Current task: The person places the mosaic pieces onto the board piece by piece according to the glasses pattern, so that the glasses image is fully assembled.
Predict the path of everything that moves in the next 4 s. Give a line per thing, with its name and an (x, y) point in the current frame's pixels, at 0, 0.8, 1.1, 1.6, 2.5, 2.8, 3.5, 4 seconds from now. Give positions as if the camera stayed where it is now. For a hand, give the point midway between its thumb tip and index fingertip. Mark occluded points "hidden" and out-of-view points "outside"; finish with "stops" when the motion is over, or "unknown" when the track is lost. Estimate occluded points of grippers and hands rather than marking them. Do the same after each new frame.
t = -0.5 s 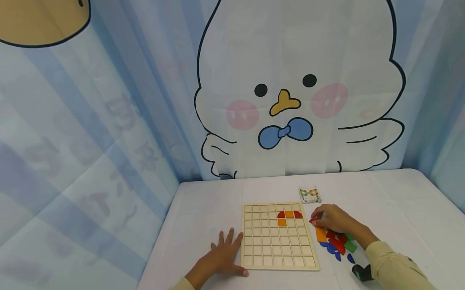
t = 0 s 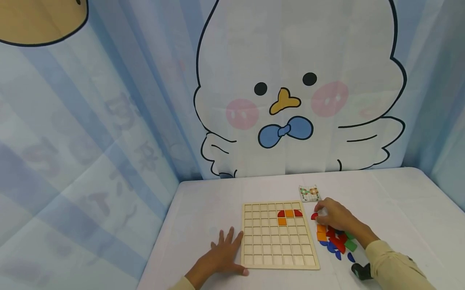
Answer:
red quarter-circle tile: (315, 217) (313, 212) (312, 210) (310, 212) (311, 212) (309, 213) (299, 217) (289, 224)
right hand: (316, 216) (315, 215) (314, 212) (310, 213) (308, 214) (305, 214) (296, 218) (288, 225)

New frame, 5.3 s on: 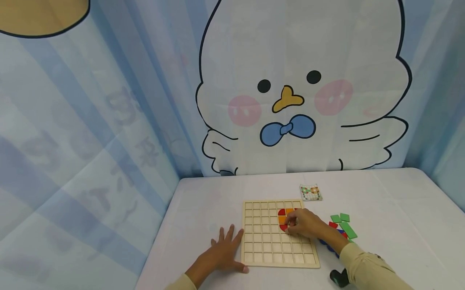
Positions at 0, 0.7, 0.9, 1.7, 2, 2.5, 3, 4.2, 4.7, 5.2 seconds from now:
orange square tile: hidden hidden hidden (321, 227) (321, 227) (322, 226) (318, 221) (302, 226) (296, 227) (293, 228)
right hand: (286, 227) (288, 222) (296, 219) (320, 226) (319, 226) (318, 225) (314, 223) (300, 226) (295, 227) (293, 228)

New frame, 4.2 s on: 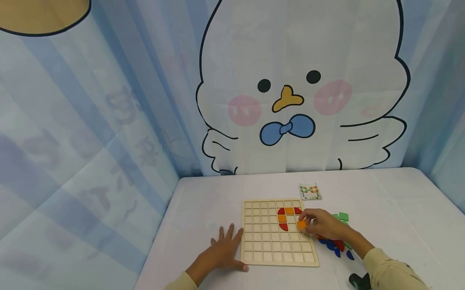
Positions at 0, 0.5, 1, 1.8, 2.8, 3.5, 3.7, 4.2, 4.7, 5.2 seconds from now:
orange square tile: (302, 225) (295, 226) stops
right hand: (300, 225) (295, 226) (292, 227) (293, 227) (297, 219) (323, 221) (327, 222) (328, 223) (325, 224) (321, 225)

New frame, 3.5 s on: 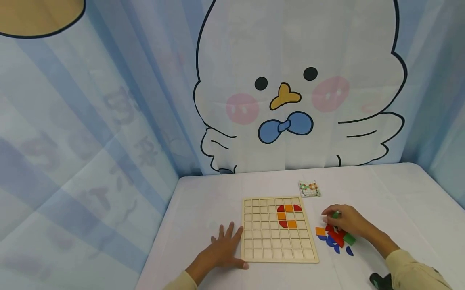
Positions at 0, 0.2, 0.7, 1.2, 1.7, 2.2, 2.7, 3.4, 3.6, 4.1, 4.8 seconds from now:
red quarter-circle tile: hidden (330, 220) (329, 220) (327, 220) (325, 220) (322, 218) (312, 218) (303, 221) stops
right hand: (323, 218) (326, 219) (328, 219) (324, 221) (320, 222) (317, 220) (308, 220) (300, 223) stops

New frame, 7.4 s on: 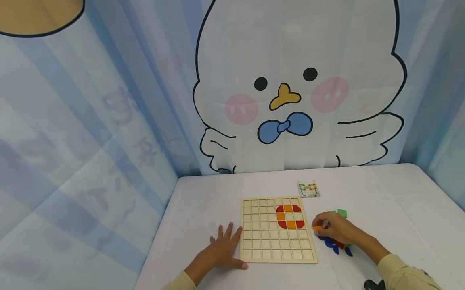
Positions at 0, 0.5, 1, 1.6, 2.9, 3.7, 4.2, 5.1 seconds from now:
orange square tile: (318, 229) (317, 227) (316, 226) (310, 223) (299, 216) stops
right hand: (313, 230) (313, 229) (312, 228) (308, 223) (299, 216) (298, 215) (299, 215) (324, 218)

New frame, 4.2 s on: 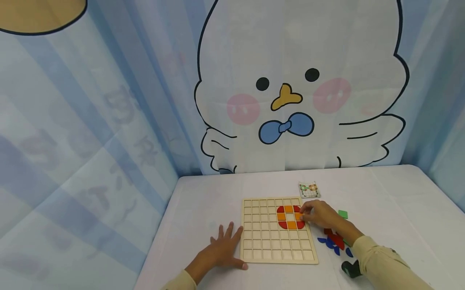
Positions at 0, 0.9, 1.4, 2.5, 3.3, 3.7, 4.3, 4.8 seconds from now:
blue half-circle tile: (322, 240) (322, 240) (322, 240) (319, 234) (318, 233) (316, 233) (308, 232) (302, 232)
right hand: (300, 215) (325, 219) (322, 235) (315, 233) (314, 234) (314, 236) (306, 233) (299, 234)

